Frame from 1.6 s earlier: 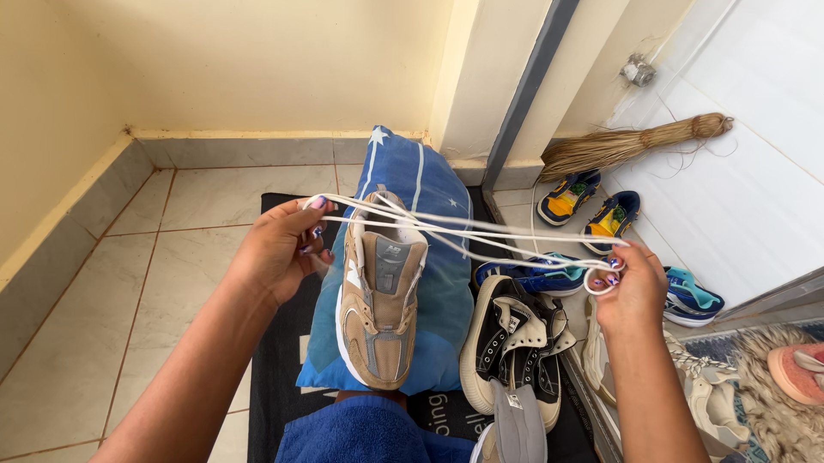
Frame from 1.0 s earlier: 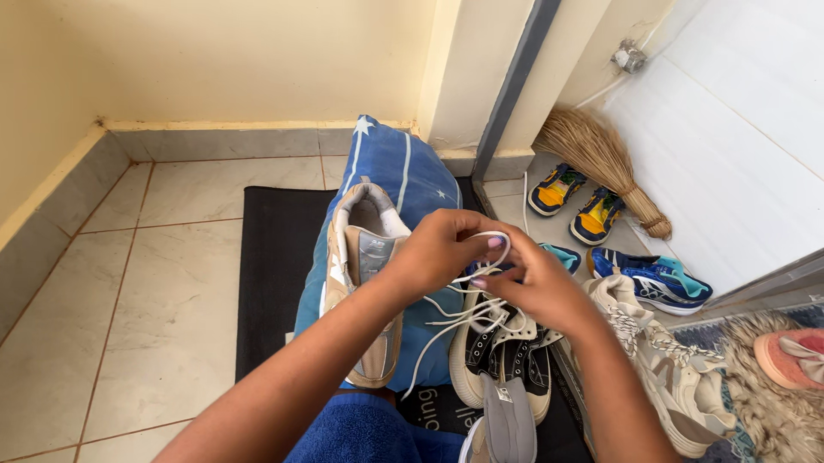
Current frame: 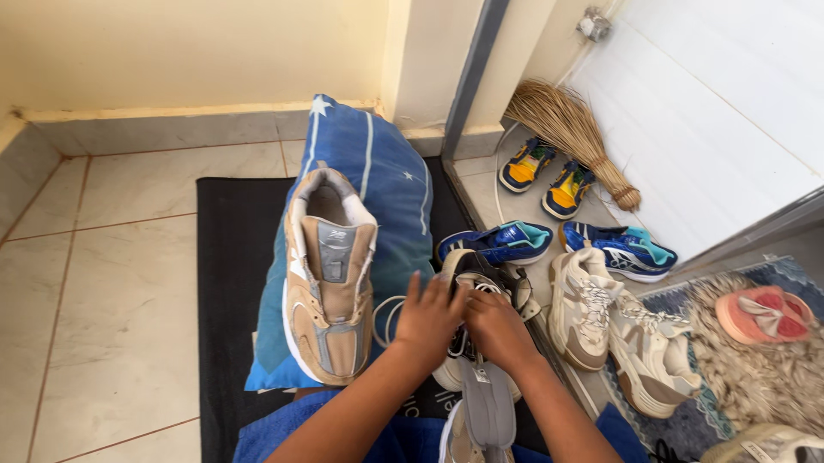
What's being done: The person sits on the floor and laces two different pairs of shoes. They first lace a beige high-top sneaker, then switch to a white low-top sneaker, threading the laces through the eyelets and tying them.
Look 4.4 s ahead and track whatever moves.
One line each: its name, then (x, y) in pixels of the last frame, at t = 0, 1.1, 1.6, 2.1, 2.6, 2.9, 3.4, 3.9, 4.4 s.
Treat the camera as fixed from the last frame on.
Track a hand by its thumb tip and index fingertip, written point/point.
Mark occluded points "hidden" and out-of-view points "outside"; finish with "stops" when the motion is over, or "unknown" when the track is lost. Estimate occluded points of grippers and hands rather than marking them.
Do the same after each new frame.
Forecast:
beige and grey sneaker: (330, 277) (330, 277) (330, 277) (330, 277) (330, 277) (330, 277) (372, 279) (450, 297) (481, 293)
white low-top sneaker: hidden outside (789, 358) (783, 264) (431, 240) (364, 249) (287, 264) (351, 284) (339, 284)
bundle of white shoelace: (444, 319) (478, 331) (511, 302) (415, 356) stops
left hand: (444, 327)/(466, 277) (442, 345)/(446, 301) (497, 305)/(482, 266) (481, 247)/(452, 214) (440, 280)/(408, 202) (370, 274)/(332, 207) (251, 258)/(262, 227) (329, 277)/(304, 257) (334, 285)/(342, 236)
right hand: (466, 329)/(458, 310) (479, 345)/(477, 305) unknown

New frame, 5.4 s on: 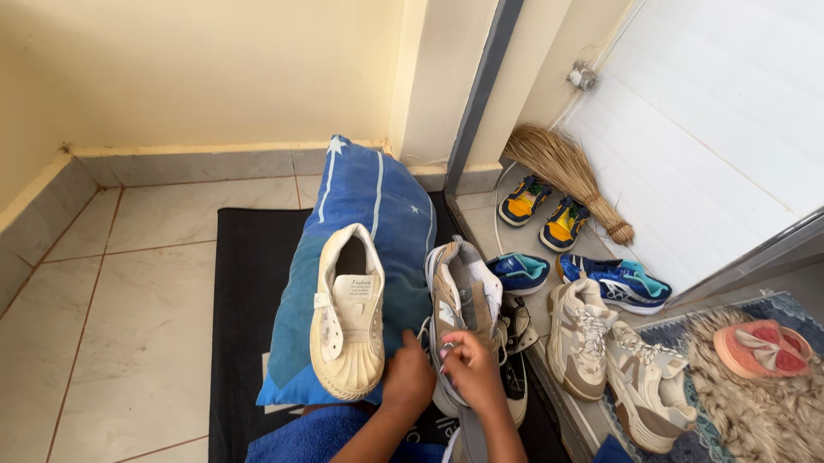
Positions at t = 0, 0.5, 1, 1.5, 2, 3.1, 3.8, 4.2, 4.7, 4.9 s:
white low-top sneaker: (348, 311) (348, 311) (348, 311) (348, 311) (348, 311) (341, 309) (332, 315) (328, 330) (335, 325) (333, 321)
single white shoelace: (431, 350) (413, 261) (441, 235) (497, 352) (488, 349) (496, 336) (490, 341) (471, 351) (398, 407) (405, 356)
left hand: (428, 357)/(414, 349) (408, 221)/(407, 230) (131, 199)/(137, 229) (385, 298)/(375, 317) (368, 335)/(365, 357) (359, 357)/(360, 353) (353, 366)/(354, 361) (332, 360)/(309, 326) (315, 354)/(319, 344) (312, 358)/(321, 350)
right hand: (442, 354)/(441, 340) (460, 279)/(453, 294) (695, 238)/(684, 258) (385, 337)/(382, 272) (380, 340)/(372, 331) (383, 354)/(385, 352) (370, 359)/(374, 336) (385, 303)/(372, 299) (335, 354)/(335, 346) (330, 365)/(329, 353)

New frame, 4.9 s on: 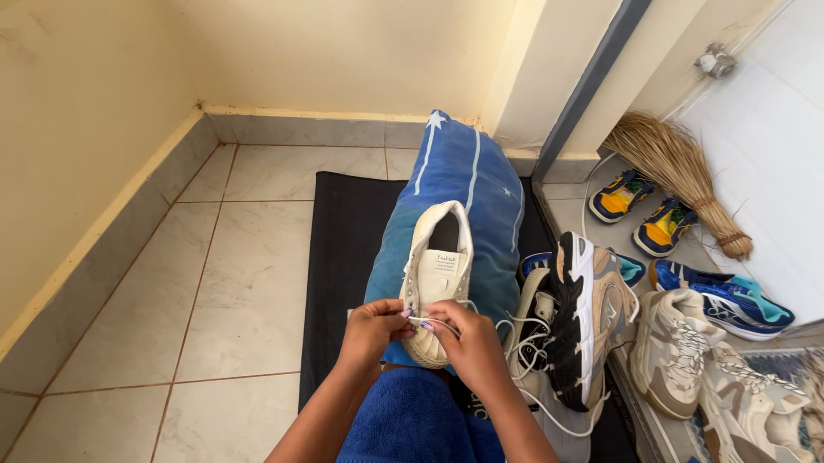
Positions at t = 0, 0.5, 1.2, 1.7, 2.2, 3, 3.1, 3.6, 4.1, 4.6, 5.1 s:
white low-top sneaker: (436, 280) (422, 274) (435, 284) (432, 301) (432, 301) (432, 301) (432, 301) (432, 301) (432, 301) (432, 301) (440, 294)
single white shoelace: (496, 328) (481, 321) (440, 306) (399, 311) (464, 347) (499, 300) (501, 301) (476, 313) (496, 334) (486, 332) (676, 247)
left hand: (404, 313)/(412, 307) (402, 310)/(409, 307) (382, 289)/(387, 286) (77, 71)/(78, 85) (266, 155)/(264, 146) (495, 247)/(505, 250) (489, 254)/(496, 254) (442, 257)/(454, 253) (509, 258)/(519, 266) (521, 241)/(534, 252) (459, 320)/(463, 318)
right hand: (427, 321)/(426, 310) (432, 328)/(417, 312) (452, 309)/(450, 292) (458, 333)/(467, 309) (804, 257)/(811, 226) (501, 301)/(505, 276) (494, 308)/(494, 255) (494, 297)/(482, 271) (526, 256)/(514, 230) (537, 245)/(520, 233) outside

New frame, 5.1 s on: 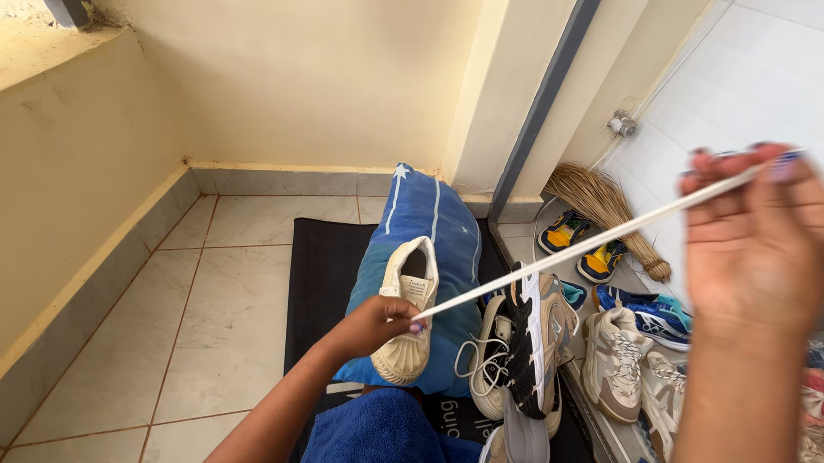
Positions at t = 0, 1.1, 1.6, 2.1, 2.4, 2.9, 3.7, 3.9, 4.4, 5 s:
single white shoelace: (566, 253) (417, 336) (396, 330) (388, 337) (388, 334) (369, 326) (347, 340) (353, 344) (344, 322) (338, 335)
left hand: (422, 330)/(426, 329) (408, 324)/(393, 320) (387, 324)/(388, 318) (383, 328)/(387, 327) (385, 329)/(393, 324) (224, 264)/(224, 263) (352, 329)/(364, 339) (289, 334)/(306, 342) (209, 172)/(218, 179) (413, 332)/(422, 328)
right hand: (758, 173)/(742, 177) (446, 307)/(443, 305) (407, 322)/(406, 319) (400, 331)/(393, 318) (397, 326)/(394, 321) (421, 302)/(416, 287) (422, 315)/(421, 298) (428, 309)/(424, 295) (427, 308)/(447, 312) (438, 319)/(436, 322)

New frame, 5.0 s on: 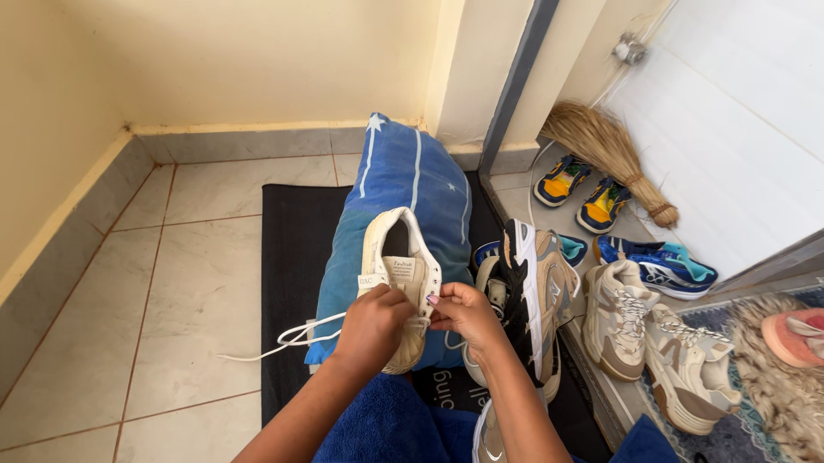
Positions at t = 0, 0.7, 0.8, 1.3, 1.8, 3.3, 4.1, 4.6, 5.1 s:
single white shoelace: (315, 331) (323, 327) (328, 325) (425, 312) (393, 315) (367, 309) (400, 320) (391, 320) (364, 318)
left hand: (403, 319)/(412, 314) (415, 313)/(421, 307) (415, 314)/(424, 304) (404, 309)/(398, 281) (367, 286)/(370, 289) (330, 289)/(314, 287) (383, 321)/(371, 304) (365, 326)/(362, 318) (67, 185)/(96, 232)
right hand: (432, 298)/(429, 301) (438, 306)/(429, 309) (436, 310)/(429, 310) (569, 251)/(557, 251) (449, 271)/(435, 257) (403, 285)/(408, 276) (422, 290)/(429, 298) stops

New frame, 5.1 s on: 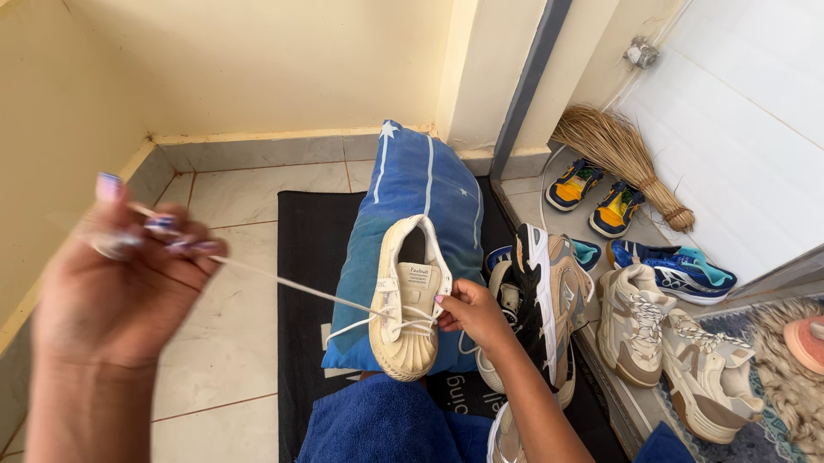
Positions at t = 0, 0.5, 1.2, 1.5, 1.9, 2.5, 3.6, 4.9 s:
single white shoelace: (380, 314) (407, 323) (393, 323) (395, 322) (424, 334) (447, 313) (396, 314) (385, 307)
left hand: (110, 190)/(135, 233) (411, 273)/(414, 274) (420, 324)/(425, 312) (429, 312)/(436, 303) (430, 321)/(433, 321) (396, 286)/(378, 262) (386, 289)/(392, 302) (237, 266)/(250, 268)
right hand: (438, 296)/(438, 302) (439, 300)/(435, 305) (446, 296)/(439, 308) (448, 297)/(435, 311) (454, 311)/(435, 322) (671, 256)/(672, 268) (407, 294)/(398, 286) (460, 270)/(464, 252)

